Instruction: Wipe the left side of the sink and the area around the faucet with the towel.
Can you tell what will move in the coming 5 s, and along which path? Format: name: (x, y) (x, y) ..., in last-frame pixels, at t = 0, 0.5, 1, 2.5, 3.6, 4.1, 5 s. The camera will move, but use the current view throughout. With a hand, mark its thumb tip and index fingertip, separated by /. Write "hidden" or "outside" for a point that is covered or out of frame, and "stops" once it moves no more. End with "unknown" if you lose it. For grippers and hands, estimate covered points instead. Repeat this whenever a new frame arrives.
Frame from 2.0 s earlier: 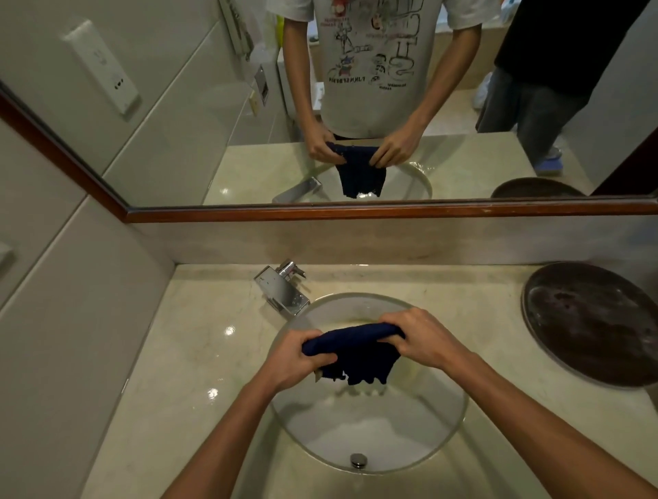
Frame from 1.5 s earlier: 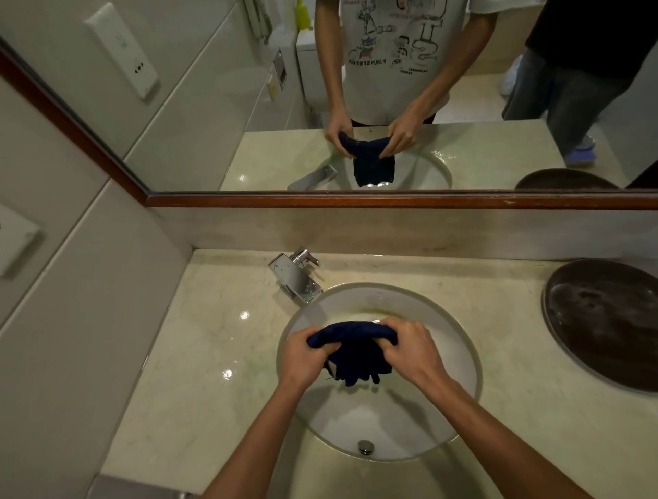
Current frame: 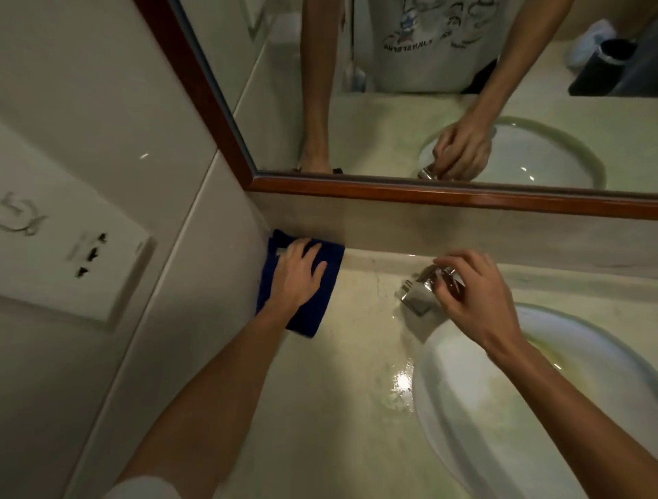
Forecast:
dark blue towel: (301, 282) (292, 297) (273, 387) outside (326, 318) (322, 283) (360, 289)
left hand: (319, 263)/(313, 250) (314, 283)/(305, 260) (296, 371)/(288, 338) outside/(496, 490) (353, 298)/(335, 272) (345, 257)/(320, 250) (383, 269)/(367, 254)
right hand: (443, 283)/(440, 267) (433, 292)/(438, 270) (432, 293)/(438, 271) (433, 292)/(441, 270) (431, 292)/(436, 271) stops

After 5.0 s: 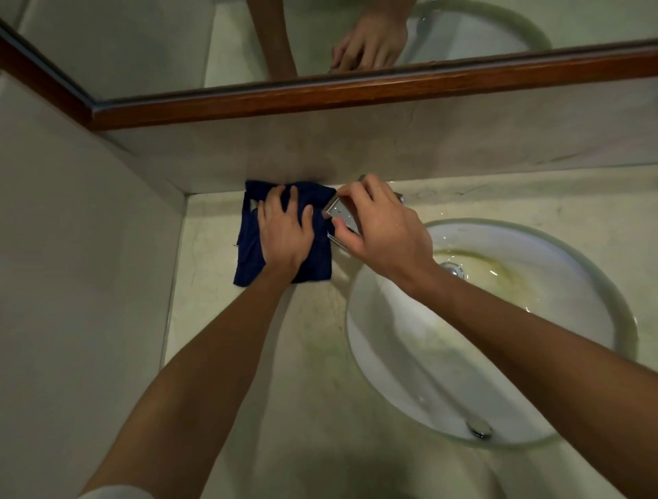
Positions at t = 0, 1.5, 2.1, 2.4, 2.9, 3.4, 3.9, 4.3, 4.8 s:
dark blue towel: (286, 233) (445, 471) (307, 407) (267, 315) (268, 302) (263, 339) (260, 363) (300, 314) (300, 292)
left hand: (304, 206)/(289, 193) (477, 442)/(435, 407) (326, 374)/(293, 346) (285, 287)/(255, 267) (263, 277)/(246, 260) (252, 307)/(246, 303) (255, 349)/(256, 349) (268, 303)/(261, 281) (318, 316)/(300, 275)
right hand: (336, 216)/(345, 195) (337, 212)/(347, 187) (338, 211)/(349, 192) (337, 214)/(347, 190) (336, 218)/(346, 191) (289, 338)/(274, 270) (306, 323)/(293, 325) (306, 286)/(294, 278) (353, 237)/(340, 219)

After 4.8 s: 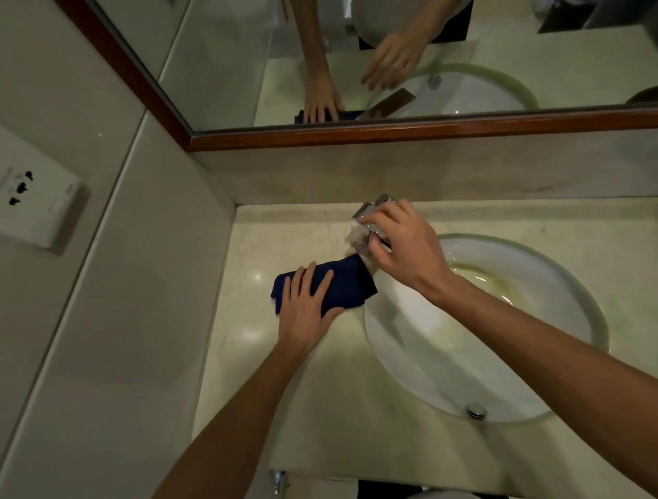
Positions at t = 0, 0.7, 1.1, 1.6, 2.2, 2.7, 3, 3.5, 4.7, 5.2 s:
dark blue towel: (327, 285) (329, 214) (345, 217) (405, 214) (384, 207) (450, 212) (529, 210) (582, 231) (410, 219) (415, 246)
left hand: (341, 305)/(327, 271) (340, 222)/(340, 210) (331, 224)/(331, 205) (375, 210)/(382, 202) (359, 302)/(354, 287) (362, 304)/(354, 289) (365, 303)/(352, 289) (370, 304)/(355, 287) (368, 302)/(353, 284) (365, 301)/(351, 284)
right hand: (376, 235)/(367, 222) (375, 256)/(377, 226) (378, 257)/(377, 226) (447, 219)/(440, 204) (384, 225)/(378, 195) (461, 226)/(454, 199) (543, 220)/(538, 193) (597, 247)/(597, 219) (408, 231)/(397, 213) (426, 247)/(407, 235)

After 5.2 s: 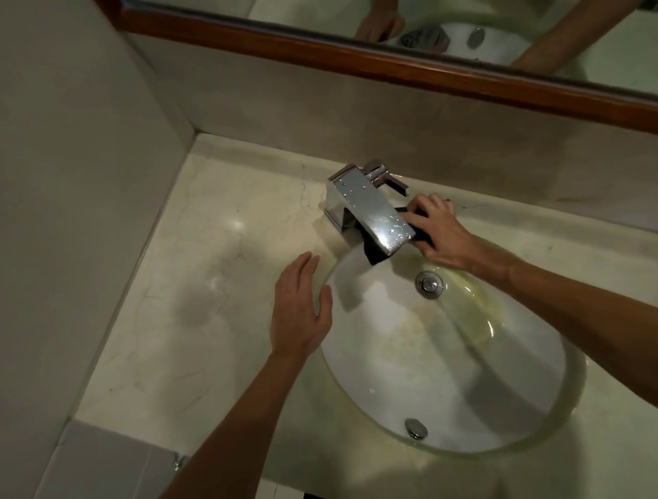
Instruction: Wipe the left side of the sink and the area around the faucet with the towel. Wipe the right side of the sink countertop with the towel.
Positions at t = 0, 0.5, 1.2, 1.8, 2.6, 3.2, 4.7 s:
dark blue towel: (399, 233) (315, 236) (454, 329) (549, 355) (513, 397) (533, 317) (612, 260)
left hand: (323, 285)/(313, 260) (312, 274)/(289, 244) (433, 322)/(440, 318) (522, 332)/(485, 314) (558, 363)/(528, 367) (489, 276)/(485, 280) (426, 386)/(426, 389)
right hand: (411, 237)/(393, 218) (326, 250)/(321, 218) (513, 296)/(490, 295) (556, 337)/(571, 334) (552, 374)/(489, 364) (582, 305)/(585, 302) (581, 251)/(590, 225)

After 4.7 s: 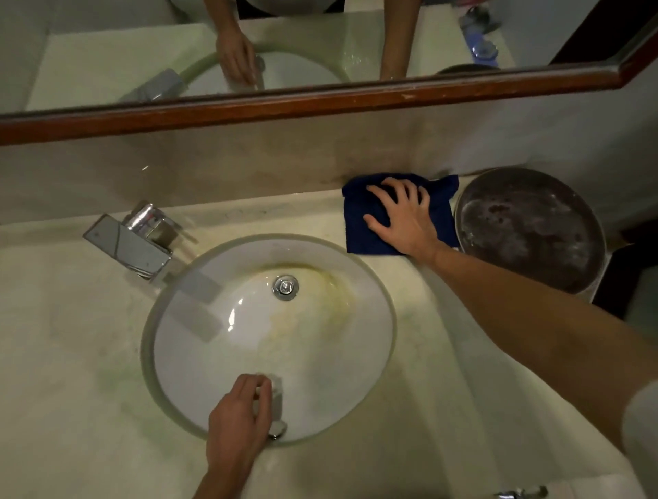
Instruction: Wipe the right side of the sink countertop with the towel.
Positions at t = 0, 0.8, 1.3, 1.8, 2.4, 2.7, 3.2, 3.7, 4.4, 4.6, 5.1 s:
dark blue towel: (397, 214) (476, 343) (563, 399) (484, 425) (240, 458) (217, 452) (205, 460) outside (567, 497) (497, 407) (486, 393)
left hand: (265, 386)/(270, 389) (255, 381)/(255, 405) (260, 382)/(262, 398) (260, 380)/(260, 397) (245, 392)/(236, 399) (167, 391)/(152, 381) (177, 447)/(175, 441) outside (520, 485)/(514, 429) (420, 418)/(404, 395) (257, 402)/(254, 394)
right hand: (369, 215)/(375, 191) (443, 343)/(445, 305) (533, 393)/(534, 352) (447, 423)/(452, 376) (185, 467)/(210, 416) (169, 454)/(193, 397) (169, 470)/(190, 400) outside/(297, 411) (564, 479)/(560, 425) (485, 365)/(507, 313) (459, 391)/(473, 344)

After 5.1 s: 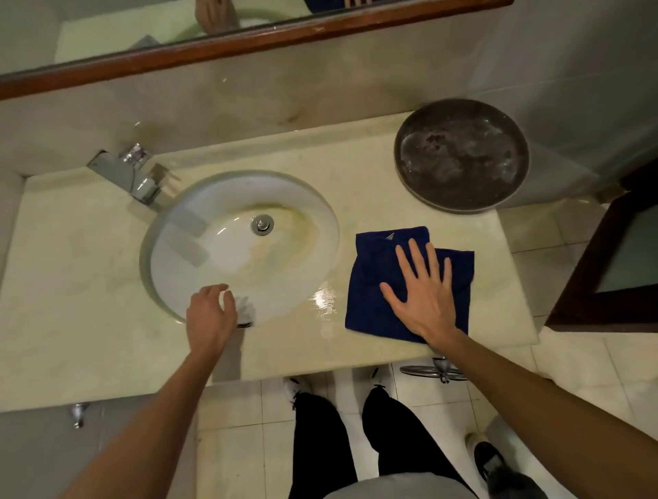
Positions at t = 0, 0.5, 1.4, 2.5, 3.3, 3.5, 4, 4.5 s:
dark blue towel: (409, 286) (319, 323) (242, 329) (269, 308) (390, 304) (393, 297) (376, 284) (222, 345)
left hand: (225, 296)/(225, 294) (250, 281)/(252, 309) (215, 322)/(209, 313) (221, 303)/(239, 282) (340, 308)/(317, 339) (278, 296)/(268, 332) (216, 294)/(220, 302) (152, 273)/(169, 270)
right hand: (385, 283)/(402, 249) (290, 332)/(306, 287) (276, 322)/(290, 295) (279, 312)/(275, 301) (380, 264)/(423, 242) (344, 289)/(406, 261) (348, 285)/(361, 251) (196, 349)/(207, 325)

